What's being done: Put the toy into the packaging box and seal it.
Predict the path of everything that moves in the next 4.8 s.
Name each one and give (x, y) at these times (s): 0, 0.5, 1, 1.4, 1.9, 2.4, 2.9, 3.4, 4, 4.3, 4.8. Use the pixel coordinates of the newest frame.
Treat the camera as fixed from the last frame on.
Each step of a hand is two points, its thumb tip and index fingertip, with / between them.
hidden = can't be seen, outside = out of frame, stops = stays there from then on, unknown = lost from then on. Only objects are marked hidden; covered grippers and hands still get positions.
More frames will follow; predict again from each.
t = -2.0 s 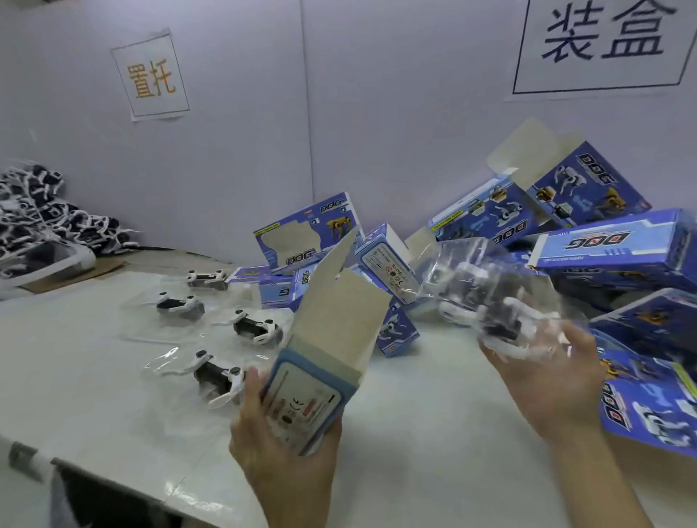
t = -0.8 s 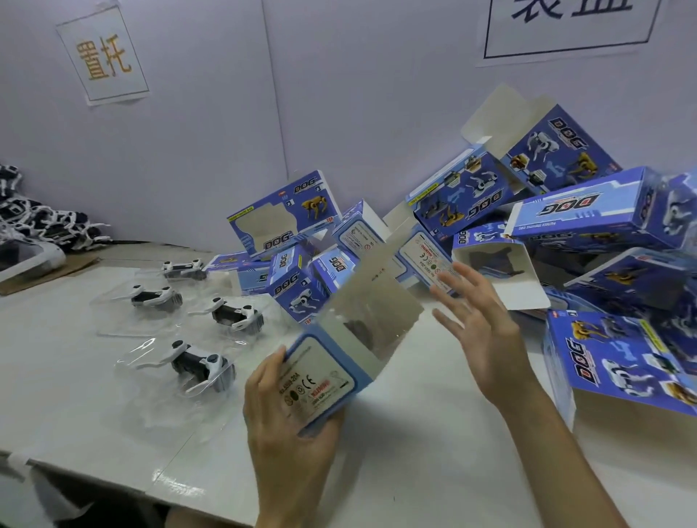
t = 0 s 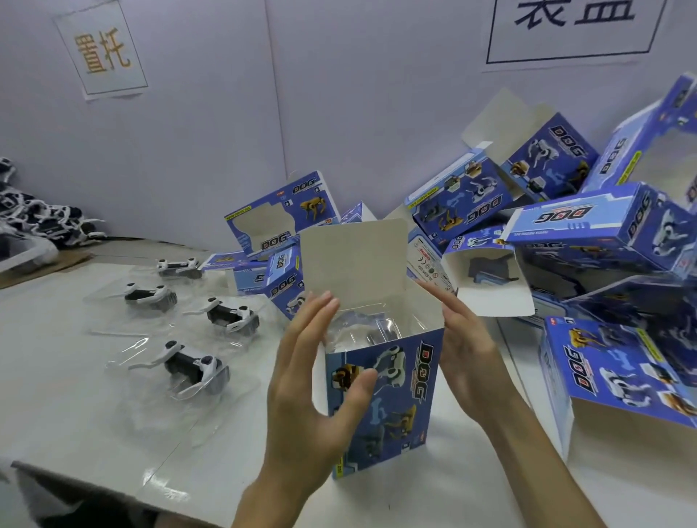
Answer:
blue DOG packaging box: (383, 392) (391, 395) (406, 385) (402, 391) (398, 390) (399, 392) (404, 387) (397, 370) (395, 378) (397, 365) (398, 371)
robot dog toy in clear tray: (368, 329) (387, 335) hidden hidden hidden hidden hidden hidden hidden hidden hidden
left hand: (370, 359)/(333, 295) (417, 353)/(404, 301) (448, 371)/(444, 305) (457, 367)/(448, 316) (458, 364)/(441, 317) (457, 363)/(444, 309) (440, 369)/(435, 314) (426, 412)/(431, 384) (421, 405)/(432, 386) (423, 409)/(434, 395) (410, 384)/(423, 353)
right hand: (432, 300)/(414, 282) (418, 319)/(412, 303) (445, 278)/(430, 279) (375, 156)/(378, 201) (333, 199)/(360, 234) (334, 230)/(399, 239) (359, 306)/(332, 286) (365, 324)/(329, 305) (353, 310)/(331, 291) (438, 330)/(421, 319) (428, 352)/(426, 325)

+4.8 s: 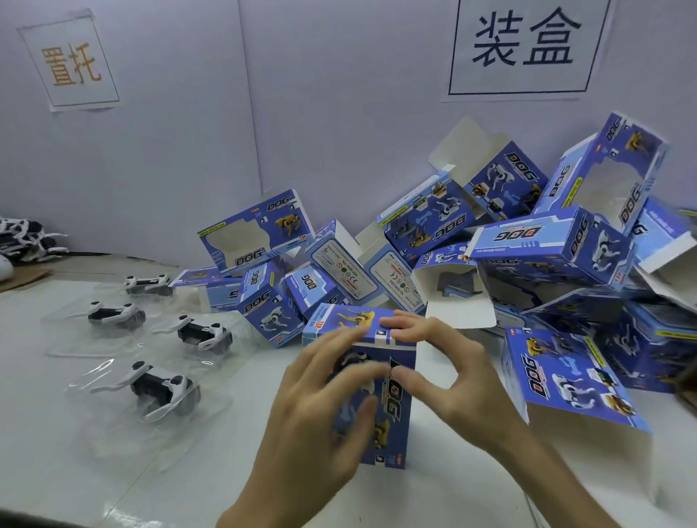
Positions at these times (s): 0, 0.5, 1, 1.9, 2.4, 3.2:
blue DOG packaging box: (365, 383) (359, 386) (359, 383) (641, 409) outside hidden
blue DOG packaging box: (572, 381) (572, 381) (572, 381) (572, 381) (572, 381) (537, 439)
left hand: (376, 396)/(388, 366) (316, 343)/(329, 319) (335, 357)/(317, 301) (470, 467)/(453, 366) (471, 480)/(462, 400) (441, 427)/(429, 424)
right hand: (394, 364)/(392, 339) (397, 360)/(392, 338) (396, 363)/(389, 338) outside/(674, 447) (671, 437)/(692, 390) (556, 482)/(559, 474)

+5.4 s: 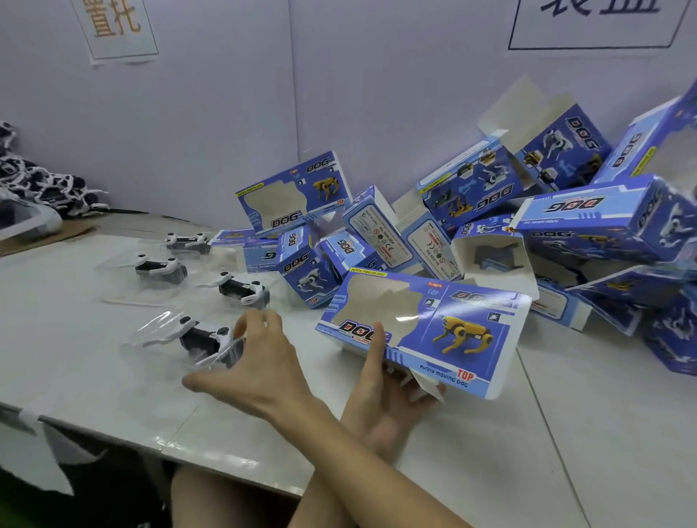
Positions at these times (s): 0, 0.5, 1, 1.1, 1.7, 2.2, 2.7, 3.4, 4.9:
blue DOG packaging box: (419, 327) (413, 324) (406, 321) (404, 319) (424, 332) (459, 360) (483, 318) (481, 370) (505, 371)
robot dog toy in clear tray: (205, 343) (367, 373) (620, 419) (589, 391) (535, 388) (435, 315) (495, 281) (477, 301) hidden

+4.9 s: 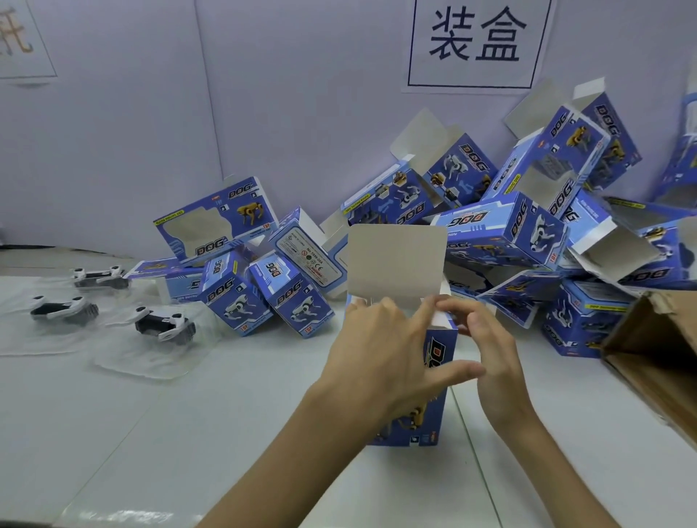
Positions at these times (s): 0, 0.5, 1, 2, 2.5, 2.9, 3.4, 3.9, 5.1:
blue DOG packaging box: (414, 376) (415, 381) (411, 387) (412, 386) (415, 385) (419, 384) (419, 377) (410, 369) (400, 359)
left hand: (479, 360)/(435, 285) (478, 370)/(435, 301) (479, 370)/(431, 311) (473, 372)/(427, 298) (471, 367)/(428, 296) (465, 365)/(427, 295) (458, 361)/(428, 310) (439, 390)/(440, 366) (434, 394)/(444, 387)
right hand: (466, 316)/(437, 305) (431, 169)/(413, 180) (352, 194)/(370, 226) (342, 229)/(371, 238) unknown

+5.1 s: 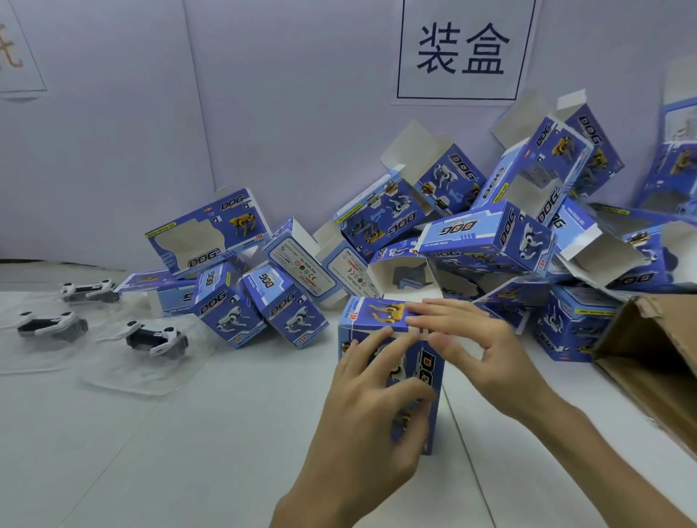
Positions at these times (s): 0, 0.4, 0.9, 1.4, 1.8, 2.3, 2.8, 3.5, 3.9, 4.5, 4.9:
blue DOG packaging box: (394, 370) (392, 375) (390, 378) (390, 383) (391, 371) (392, 379) outside hidden hidden hidden hidden
robot dog toy in clear tray: hidden hidden hidden hidden (376, 341) (404, 362) outside hidden hidden hidden hidden
blue DOG packaging box: (487, 238) (487, 238) (487, 238) (487, 238) (487, 238) (487, 238) (487, 238) (487, 238) (471, 233) (427, 237) (378, 318)
left hand: (428, 404)/(438, 398) (359, 343)/(374, 314) (362, 339)/(373, 319) (377, 391)/(350, 335) (381, 408)/(352, 350) (368, 424)/(403, 373) (382, 436)/(392, 372) (391, 427)/(400, 404) (388, 428)/(395, 411) (376, 392)/(373, 373) (287, 345)/(308, 351)
right hand: (422, 339)/(406, 319) (423, 349)/(409, 319) (423, 350)/(411, 333) (412, 370)/(425, 312) (443, 382)/(420, 372) (450, 378)/(421, 383) (679, 341)/(679, 352) (525, 329)/(562, 307) (486, 265)/(510, 234) (496, 236)/(500, 239) (429, 314)/(410, 305)

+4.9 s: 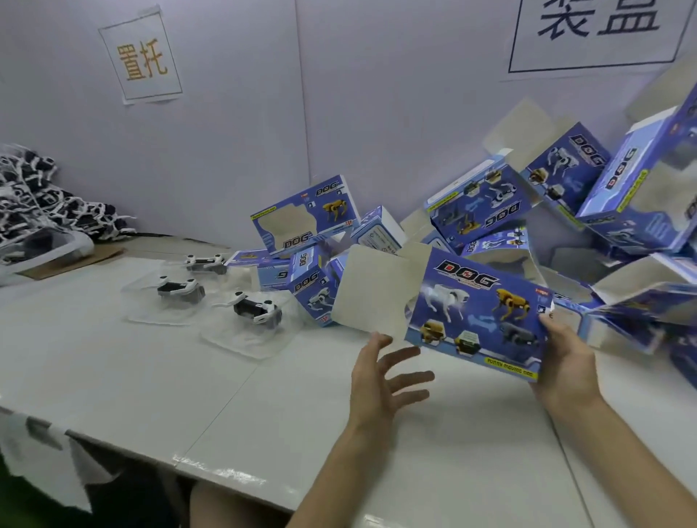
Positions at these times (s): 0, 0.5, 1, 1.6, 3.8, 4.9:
blue DOG packaging box: (474, 314) (431, 325) (442, 312) (472, 312) hidden (313, 312)
robot dog toy in clear tray: (257, 310) (257, 310) (257, 310) (257, 310) (471, 379) (455, 321)
left hand: (376, 330)/(396, 339) (402, 365)/(398, 344) (395, 349)/(400, 346) (378, 332)/(387, 331) unknown
right hand: (533, 316)/(512, 304) (484, 339)/(488, 315) (497, 328)/(493, 322) (537, 309)/(521, 314) (476, 414)/(462, 350) (464, 375)/(478, 310)

